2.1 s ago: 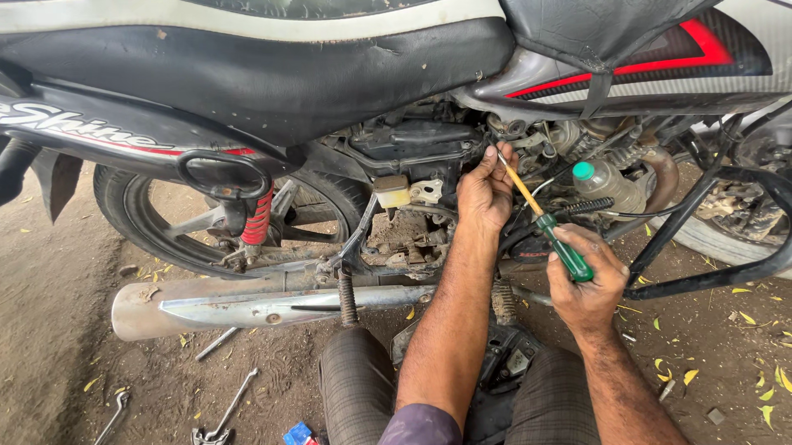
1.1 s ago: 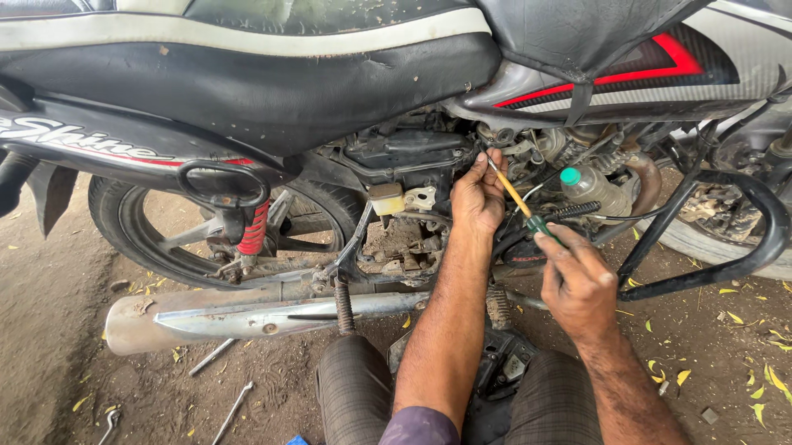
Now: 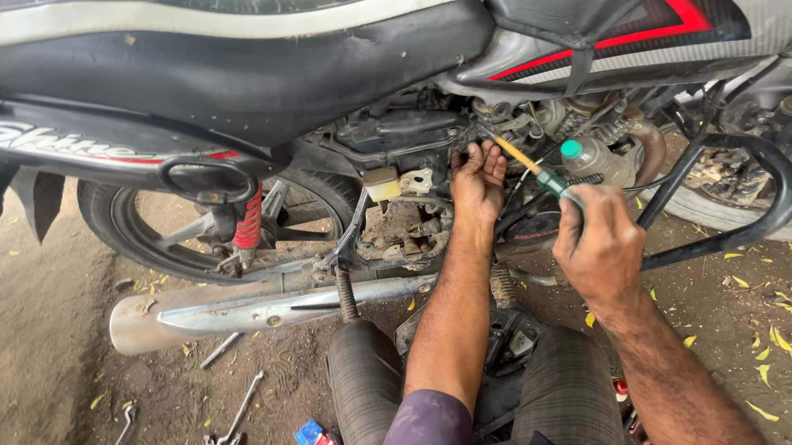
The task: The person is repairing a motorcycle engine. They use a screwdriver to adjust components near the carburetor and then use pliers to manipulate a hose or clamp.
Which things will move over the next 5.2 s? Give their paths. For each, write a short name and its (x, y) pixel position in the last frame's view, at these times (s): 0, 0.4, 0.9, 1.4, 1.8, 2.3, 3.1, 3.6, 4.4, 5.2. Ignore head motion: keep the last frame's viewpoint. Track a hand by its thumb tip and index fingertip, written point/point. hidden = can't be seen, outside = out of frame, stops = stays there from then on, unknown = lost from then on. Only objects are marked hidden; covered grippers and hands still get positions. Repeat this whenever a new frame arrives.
green-handled screwdriver with yellow shaft: (537, 171) (551, 165) (553, 174) (559, 171) (555, 174) (551, 172) (555, 170) (566, 166) (562, 162) (563, 168)
left hand: (472, 145)/(465, 141) (462, 155)/(462, 142) (455, 160)/(477, 155) (459, 157)/(483, 152) (460, 156)/(486, 150) (458, 154)/(482, 148) (460, 154)/(482, 149) (455, 156)/(455, 151) (465, 143)/(474, 144) (466, 142)/(476, 139)
right hand: (563, 197)/(572, 182) (576, 192)/(592, 171) (583, 195)/(601, 180) (589, 196)/(599, 180) (578, 205)/(587, 183) (581, 203)/(593, 177) (580, 202)/(592, 173) (588, 198)/(597, 161) (594, 186)/(604, 160) (586, 196)/(591, 177)

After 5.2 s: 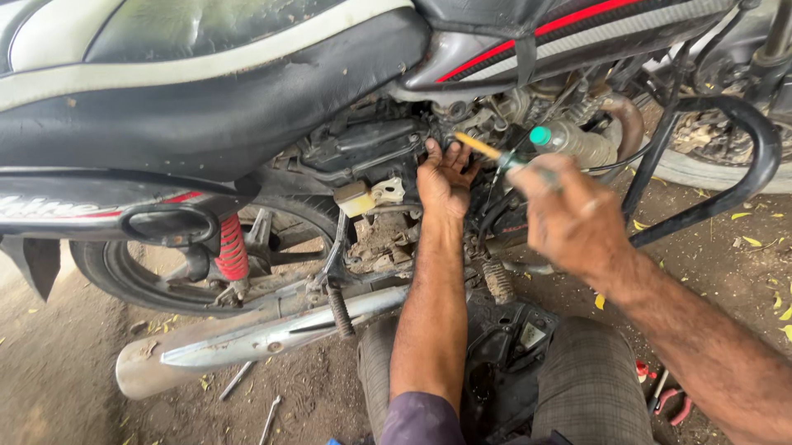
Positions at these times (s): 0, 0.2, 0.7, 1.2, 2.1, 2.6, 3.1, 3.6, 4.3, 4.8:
green-handled screwdriver with yellow shaft: (501, 157) (504, 161) (501, 164) (490, 174) (497, 153) (488, 163) (492, 161) (522, 220) (561, 335) (570, 340)
left hand: (431, 143)/(442, 139) (431, 143)/(445, 141) (432, 145)/(448, 143) (431, 146)/(445, 145) (434, 144)/(449, 144) (432, 145)/(447, 145) (431, 144)/(441, 145) (438, 173)/(427, 161) (445, 187)/(430, 183) (462, 158)/(418, 161)
right hand: (529, 181)/(527, 162) (531, 188)/(529, 168) (521, 185)/(536, 156) (506, 199)/(504, 152) (527, 174)/(515, 147) (507, 179)/(501, 159) (503, 178)/(499, 157) (541, 236)/(528, 219) (574, 351)/(565, 337) (580, 350)/(569, 336)

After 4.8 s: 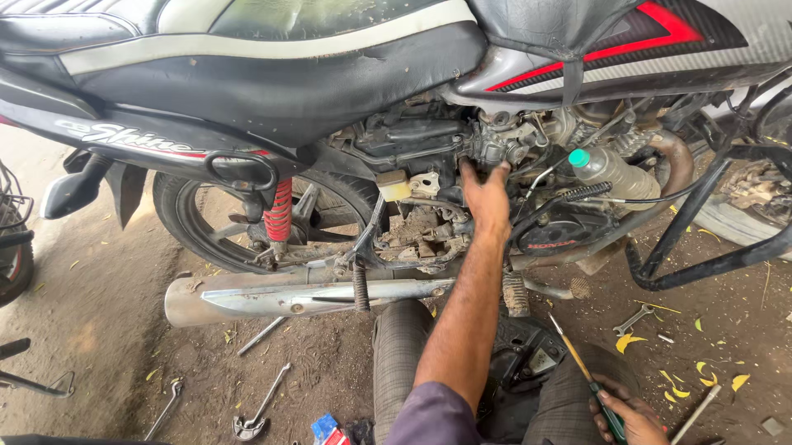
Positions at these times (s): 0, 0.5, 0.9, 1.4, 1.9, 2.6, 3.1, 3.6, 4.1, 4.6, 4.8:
green-handled screwdriver with yellow shaft: (589, 378) (592, 377) (590, 383) (597, 393) (604, 390) (600, 384) (733, 346) (641, 281) outside (584, 160) (584, 159)
black cable with bent metal end: (541, 176) (541, 176) (541, 176) (541, 176) (541, 176) (541, 176) (541, 176) (544, 182) (552, 159) (560, 166) (564, 164)
left hand: (505, 168)/(462, 166) (500, 169)/(469, 157) (492, 150)/(497, 149) (496, 152)/(504, 153) (495, 158)/(497, 159) (500, 166)/(505, 165) (504, 222)/(487, 192) (522, 192)/(528, 187) (548, 176)/(542, 164) (545, 173)/(533, 171) (549, 166)/(542, 165)
right hand: (598, 390)/(590, 375) (596, 381)/(587, 365) (595, 388)/(582, 368) (607, 402)/(597, 387) (618, 408)/(606, 390) (613, 398)/(600, 378) (674, 335)/(641, 327) (626, 294)/(620, 292) (699, 231)/(684, 203) (566, 175)/(580, 154) (567, 173)/(583, 154)

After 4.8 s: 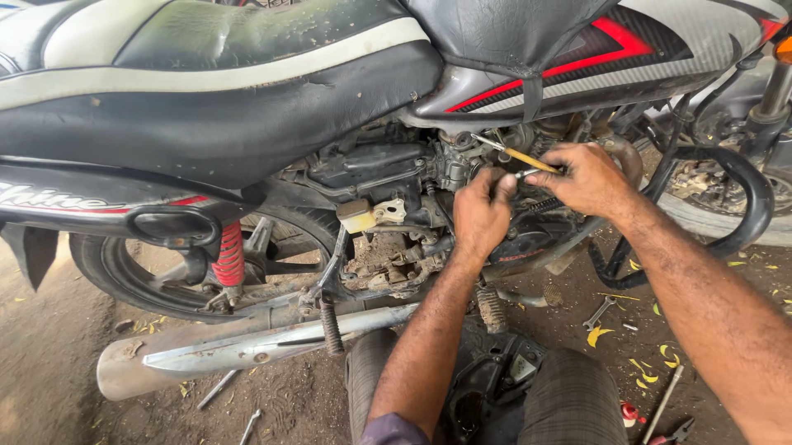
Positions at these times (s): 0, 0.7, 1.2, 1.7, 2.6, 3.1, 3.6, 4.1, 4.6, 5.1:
green-handled screwdriver with yellow shaft: (543, 167) (553, 129) (551, 123) (550, 126) (576, 150) (574, 155) (575, 161) (555, 143) (568, 131) (557, 121)
black cable with bent metal end: (525, 173) (515, 159) (510, 145) (511, 141) (525, 165) (517, 173) (515, 178) (508, 158) (515, 142) (511, 137)
left hand: (514, 177)/(506, 176) (502, 161)/(501, 166) (492, 165)/(489, 160) (495, 161)/(487, 160) (509, 172)/(501, 158) (512, 176)/(500, 172) (500, 173)/(504, 193) (490, 163)/(503, 173) (489, 154)/(487, 157) (498, 154)/(486, 156)
right hand: (529, 182)/(541, 162) (523, 157)/(526, 152) (524, 138)/(535, 127) (525, 131)/(537, 122) (538, 167)/(537, 159) (536, 172)/(538, 166) (537, 173)/(538, 170) (530, 154)/(533, 148) (538, 139)/(545, 130) (529, 127)/(537, 122)

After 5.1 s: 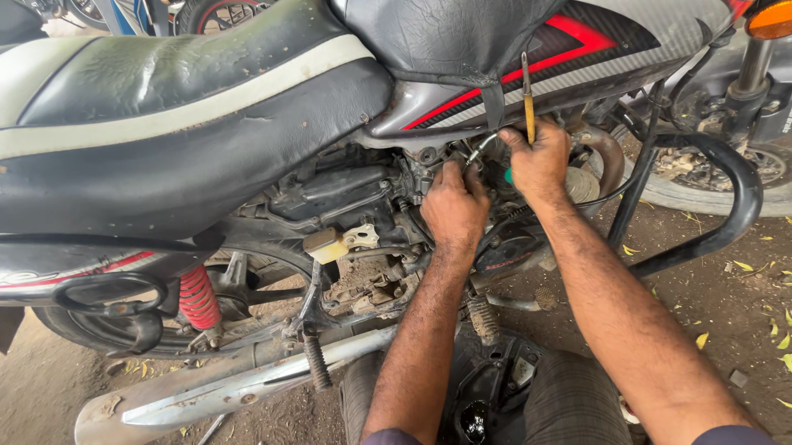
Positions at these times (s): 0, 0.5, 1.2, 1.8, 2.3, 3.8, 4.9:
green-handled screwdriver with yellow shaft: (530, 124) (524, 120) (516, 128) (521, 138) (525, 129) (475, 200) (473, 200)
black cable with bent metal end: (485, 141) (474, 143) (476, 150) (481, 147) (474, 162) (475, 143) (472, 141)
left hand: (472, 167)/(459, 170) (470, 166)/(463, 175) (475, 161)/(457, 173) (468, 167)/(454, 173) (458, 198)/(453, 210) (441, 193)/(442, 190) (440, 195)/(444, 189)
right hand: (501, 133)/(510, 127) (490, 130)/(508, 137) (477, 144)/(493, 128) (484, 148)/(485, 135) (477, 140)/(482, 129) (450, 202)/(463, 186) (457, 201)/(466, 188)

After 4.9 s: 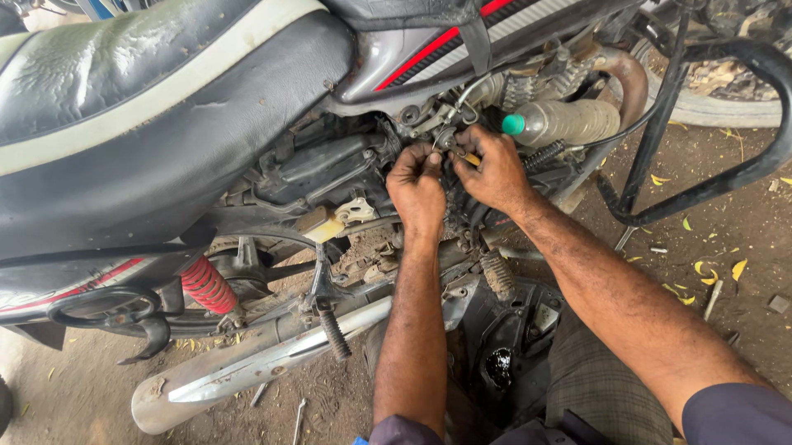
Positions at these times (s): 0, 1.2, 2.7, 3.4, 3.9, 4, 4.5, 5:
green-handled screwdriver with yellow shaft: (471, 158) (479, 159) (556, 204) (487, 329) (459, 325) (458, 323) (465, 313) (467, 314)
left hand: (436, 156)/(438, 149) (435, 158)/(434, 153) (480, 196)/(484, 202) (471, 327)/(490, 350) (447, 329)/(474, 349) (446, 328)/(473, 348) (452, 318)/(476, 332) (453, 318)/(482, 336)
right hand: (454, 161)/(463, 145) (451, 160)/(468, 154) (518, 174)/(490, 176) unknown

